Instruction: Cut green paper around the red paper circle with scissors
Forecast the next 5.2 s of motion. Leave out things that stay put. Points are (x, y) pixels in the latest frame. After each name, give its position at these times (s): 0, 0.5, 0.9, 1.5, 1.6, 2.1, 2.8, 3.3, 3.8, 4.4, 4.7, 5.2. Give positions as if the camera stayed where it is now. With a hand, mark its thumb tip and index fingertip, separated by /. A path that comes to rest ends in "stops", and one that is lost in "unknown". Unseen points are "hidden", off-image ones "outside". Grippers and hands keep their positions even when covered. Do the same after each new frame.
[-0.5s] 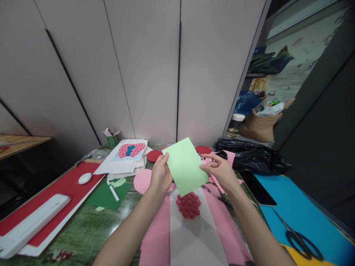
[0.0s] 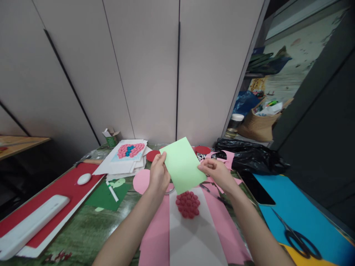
light green paper sheet: (183, 165) (180, 163) (181, 160) (203, 173) (203, 175) (201, 179) (200, 191) (194, 200) (192, 194) (196, 197) (195, 193) (194, 188)
left hand: (167, 152)/(166, 153) (165, 152)/(165, 153) (169, 151)/(167, 150) (199, 173)/(197, 160) (201, 175)/(199, 161) (193, 167)/(192, 165) (194, 173)/(194, 179) (193, 176)/(191, 183) (190, 173)/(190, 178) (192, 175)/(191, 180) (188, 171)/(189, 176) (178, 159)/(177, 165)
right hand: (199, 166)/(203, 171) (198, 168)/(202, 172) (200, 166)/(205, 171) (218, 153)/(221, 165) (220, 154)/(225, 167) (218, 162)/(216, 171) (205, 168)/(205, 175) (198, 173)/(198, 180) (196, 174)/(194, 176) (198, 171)/(199, 177) (195, 171)/(198, 177) (200, 169)/(205, 178)

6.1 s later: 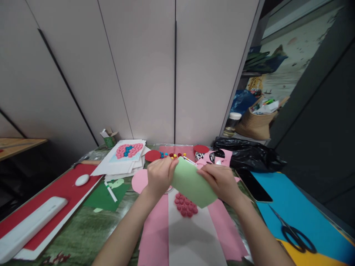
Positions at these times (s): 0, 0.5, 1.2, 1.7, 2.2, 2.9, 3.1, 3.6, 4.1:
light green paper sheet: (194, 183) (188, 179) (213, 155) (228, 160) (226, 160) (225, 161) (226, 160) (205, 152) (193, 164)
red paper circle: (153, 156) (153, 156) (153, 156) (153, 156) (153, 156) (157, 153) (159, 156) (188, 153) (194, 182)
thin clear tape roll: (168, 188) (168, 188) (168, 188) (167, 180) (167, 168) (176, 174) stops
left hand: (174, 161)/(172, 172) (166, 158)/(163, 167) (166, 174)/(165, 173) (166, 172)/(164, 168) (163, 166)/(161, 164) (161, 159)/(160, 155) (156, 154)/(156, 151) (165, 146)/(163, 140) (178, 155)/(176, 151)
right hand: (200, 171)/(205, 180) (200, 170)/(204, 179) (224, 156)/(228, 159) (239, 159)/(243, 165) (236, 159)/(240, 164) (235, 158)/(239, 164) (237, 157)/(240, 164) (221, 155)/(216, 154) (211, 160)/(203, 153)

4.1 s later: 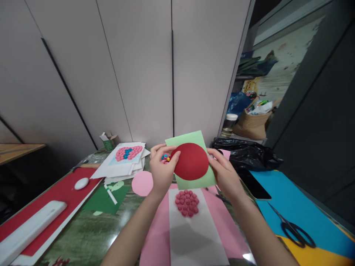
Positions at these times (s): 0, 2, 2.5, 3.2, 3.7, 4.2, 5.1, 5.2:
light green paper sheet: (191, 160) (147, 133) (166, 140) (183, 152) (188, 152) (192, 156) (181, 151) (181, 151)
red paper circle: (190, 161) (149, 134) (167, 140) (180, 154) (188, 151) (194, 153) (183, 147) (183, 148)
black-handled scissors: (286, 223) hidden (286, 224) (258, 165) (218, 144) (220, 146) (186, 175) (190, 176)
left hand: (177, 152)/(175, 148) (146, 138)/(145, 131) (162, 143)/(164, 136) (178, 154)/(181, 146) (185, 154)/(187, 147) (181, 150)/(188, 148) (182, 152)/(182, 146) (181, 153)/(181, 147)
right hand: (208, 155)/(200, 149) (248, 189)/(249, 189) (296, 238)/(300, 243) (241, 173)/(240, 167) (204, 157)/(209, 155) (209, 155)/(212, 156) (194, 166)/(194, 173) (195, 165)/(193, 168)

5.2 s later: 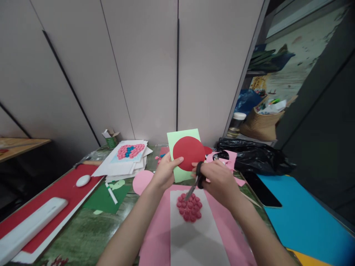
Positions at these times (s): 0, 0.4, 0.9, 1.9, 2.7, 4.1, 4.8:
light green paper sheet: (186, 154) (192, 158) stops
black-handled scissors: (196, 183) (226, 154) (224, 154) stops
left hand: (186, 157)/(186, 149) (185, 159)/(189, 149) (185, 156)/(189, 148) (195, 165)/(196, 153) (190, 163)/(193, 153) (191, 160)/(192, 157) (193, 161)/(193, 157)
right hand: (201, 170)/(199, 174) (210, 161)/(210, 159) (208, 160)/(210, 160) (209, 159)/(210, 158) (210, 159)/(210, 158) (207, 161)/(209, 159) (209, 162)/(211, 163)

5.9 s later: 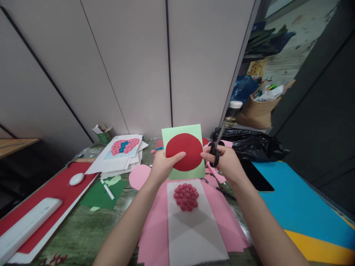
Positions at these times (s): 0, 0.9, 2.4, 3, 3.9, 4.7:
light green paper sheet: (184, 151) (184, 150) (173, 146) (172, 146) (177, 152) (175, 152)
red paper circle: (184, 151) (185, 152) (174, 146) (173, 147) (177, 152) (176, 152)
black-handled scissors: (216, 146) (216, 145) (203, 156) stops
left hand: (185, 153)/(185, 150) (185, 154)/(184, 152) (173, 148)/(172, 141) (173, 149)/(171, 142) (178, 152)/(176, 149) (176, 153)/(175, 150)
right hand: (201, 154)/(203, 154) (201, 153)/(204, 154) (198, 166)/(206, 177) (198, 167)/(209, 178) stops

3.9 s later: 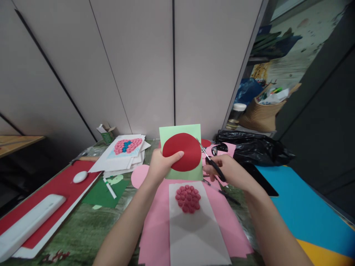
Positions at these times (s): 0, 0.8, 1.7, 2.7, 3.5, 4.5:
light green paper sheet: (181, 152) (180, 153) (183, 157) (183, 158) (185, 161) (184, 162)
red paper circle: (182, 152) (181, 153) (183, 156) (182, 158) (184, 161) (183, 161)
left hand: (183, 153)/(180, 150) (181, 153)/(179, 150) (184, 156)/(181, 151) (184, 158)/(182, 154) (185, 161)/(184, 160) (185, 160)/(184, 153)

